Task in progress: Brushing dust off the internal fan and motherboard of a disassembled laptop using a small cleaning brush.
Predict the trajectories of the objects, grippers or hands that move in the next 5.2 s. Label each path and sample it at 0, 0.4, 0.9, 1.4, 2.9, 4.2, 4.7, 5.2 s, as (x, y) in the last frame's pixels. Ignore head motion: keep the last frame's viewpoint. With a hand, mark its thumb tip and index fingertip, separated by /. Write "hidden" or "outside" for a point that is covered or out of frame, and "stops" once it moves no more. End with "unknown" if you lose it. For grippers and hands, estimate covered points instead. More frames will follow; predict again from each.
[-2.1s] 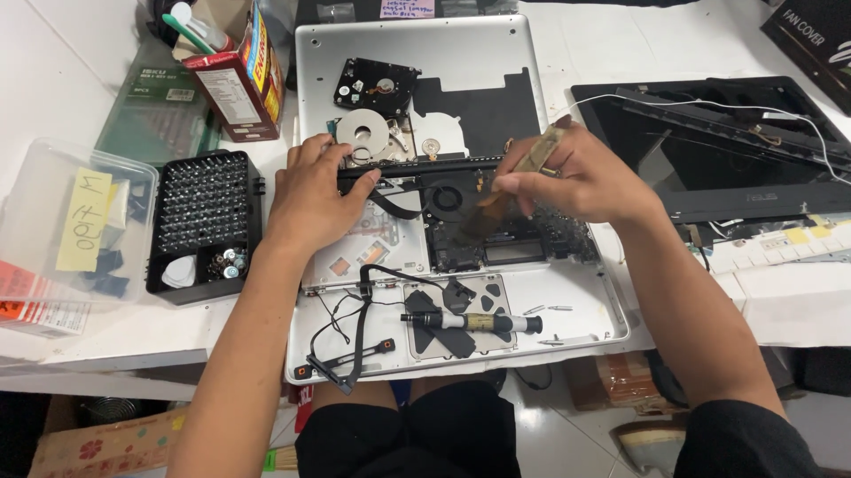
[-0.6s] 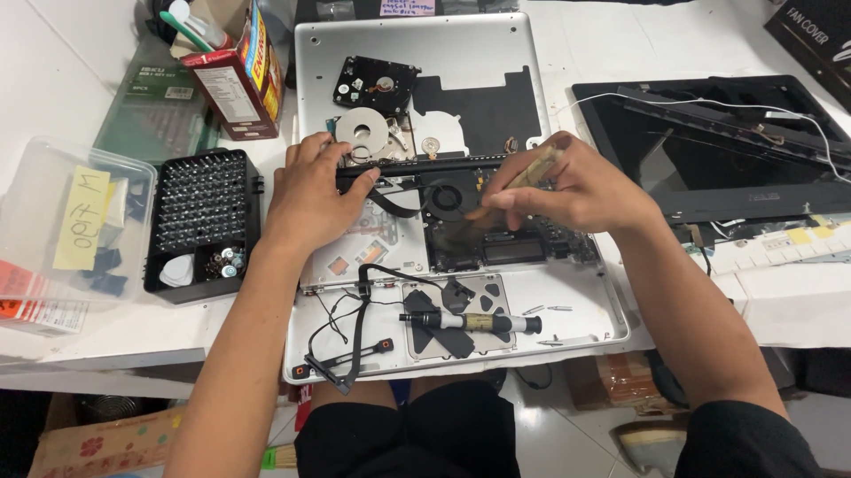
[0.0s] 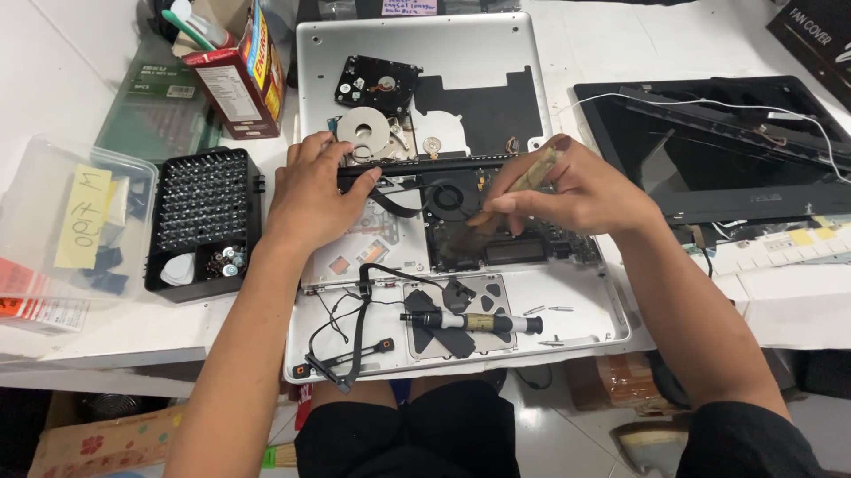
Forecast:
small wooden-handled cleaning brush: (507, 198) (512, 195) (521, 161) (518, 160) (515, 171) (520, 182) stops
short black flat ribbon cable: (394, 204) (394, 204) (394, 204) (394, 204) (394, 204) (393, 217) (364, 138) (352, 144)
left hand: (374, 173)/(350, 150) (373, 174)/(349, 149) (420, 212)/(399, 159) (458, 263)/(446, 198) (450, 265)/(446, 265) (423, 218)/(429, 207) (394, 196)/(400, 151) (376, 147)/(343, 85)
right hand: (493, 203)/(488, 215) (497, 191)/(494, 207) (502, 161)/(500, 175) (500, 156)/(499, 173) (496, 170)/(493, 184) (504, 185)/(501, 202) stops

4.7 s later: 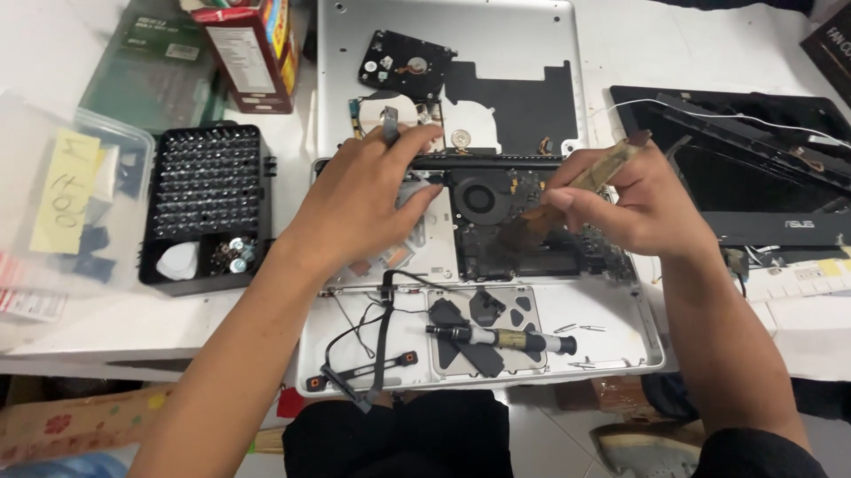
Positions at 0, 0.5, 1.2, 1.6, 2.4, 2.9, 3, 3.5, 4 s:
small wooden-handled cleaning brush: (565, 198) (568, 198) (557, 191) (559, 190) (563, 185) (563, 185) (561, 189) (548, 181) (540, 199)
short black flat ribbon cable: (390, 129) (377, 134) (407, 155) (409, 158) stops
left hand: (423, 198)/(433, 148) (410, 143)/(380, 70) (430, 185)/(410, 139) (433, 184)/(413, 147) (433, 186)/(415, 155) stops
right hand: (552, 193)/(546, 210) (554, 196)/(543, 214) (542, 195)/(529, 200) (541, 191)/(529, 198) (542, 184)/(530, 191) (543, 184)/(532, 191) (541, 188)/(531, 196) (533, 187)/(523, 189) (528, 197)/(516, 200)

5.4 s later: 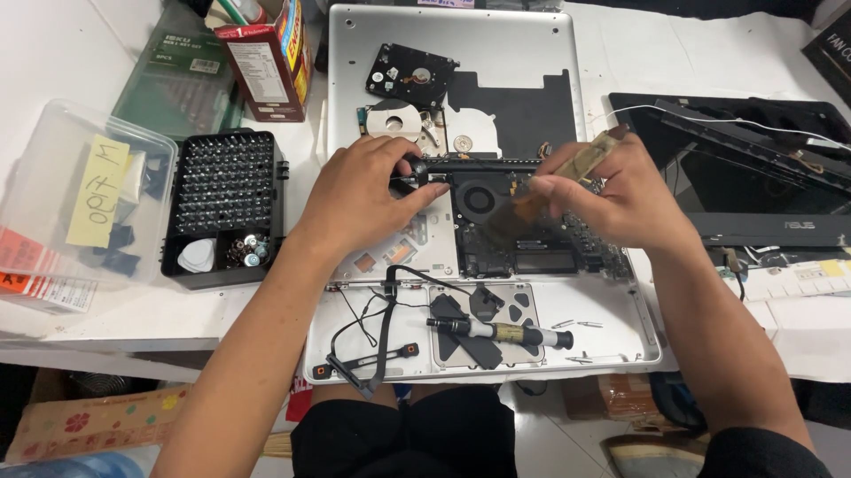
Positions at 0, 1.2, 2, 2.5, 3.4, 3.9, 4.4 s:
small wooden-handled cleaning brush: (556, 185) (558, 185) (540, 192) (554, 182) (555, 199) (553, 189) (539, 184)

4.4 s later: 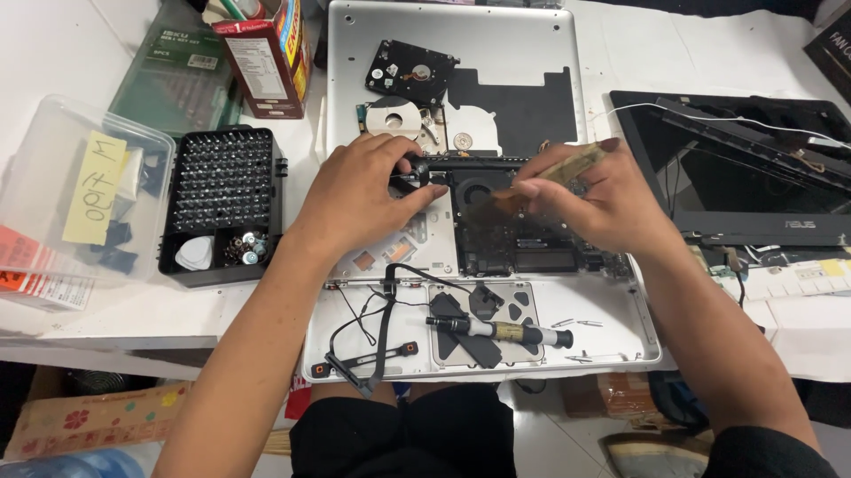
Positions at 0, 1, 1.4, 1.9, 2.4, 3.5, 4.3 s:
small wooden-handled cleaning brush: (540, 182) (575, 170) (587, 146) (579, 152) (590, 152) (598, 162) (597, 159)
right hand: (527, 184)/(518, 193) (555, 165)/(553, 185) (565, 138)/(564, 159) (567, 140)/(563, 163) (565, 146)/(564, 166) (572, 154)/(569, 178) (576, 152)/(573, 172)

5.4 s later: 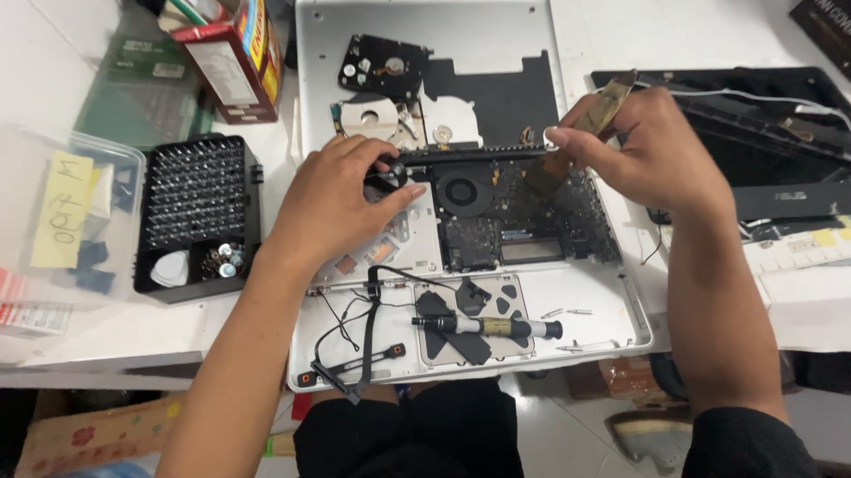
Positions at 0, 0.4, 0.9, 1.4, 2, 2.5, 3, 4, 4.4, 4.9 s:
right hand: (550, 134)/(553, 163) (543, 134)/(541, 166) (549, 115)/(546, 143) (543, 122)/(546, 151) (562, 104)/(558, 135) (552, 126)/(549, 160) (559, 123)/(557, 155) (560, 122)/(562, 159) (560, 124)/(556, 154) (562, 118)/(561, 150)

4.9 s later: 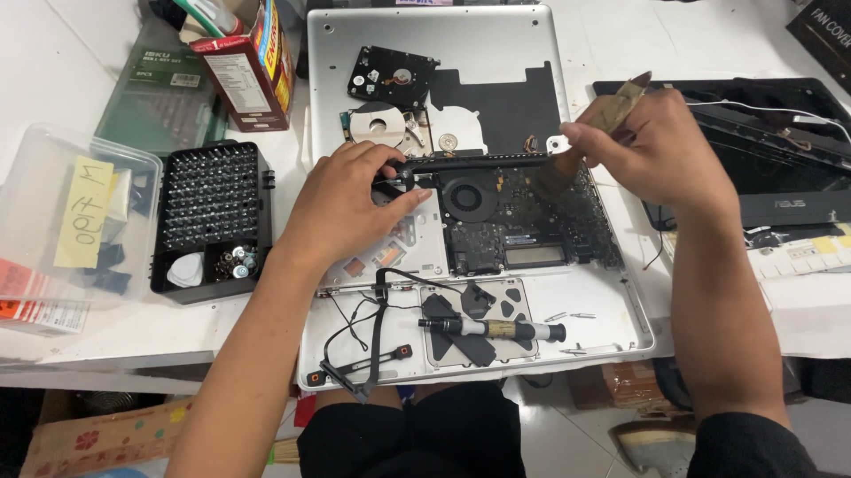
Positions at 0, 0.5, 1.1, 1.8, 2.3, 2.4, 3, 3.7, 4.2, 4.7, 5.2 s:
small wooden-handled cleaning brush: (592, 137) (598, 135) (603, 152) (601, 136) (595, 138) (598, 146) (588, 132) (568, 144) (569, 184) (571, 153) (569, 144)
right hand: (566, 128)/(566, 159) (577, 122)/(582, 165) (569, 141)/(583, 194) (571, 119)/(579, 166) (562, 135)/(566, 164) (562, 145)/(568, 171) (553, 134)/(559, 150) (543, 156)/(541, 167) (550, 198)/(549, 213) (544, 161)/(545, 184) (541, 152)/(543, 172)

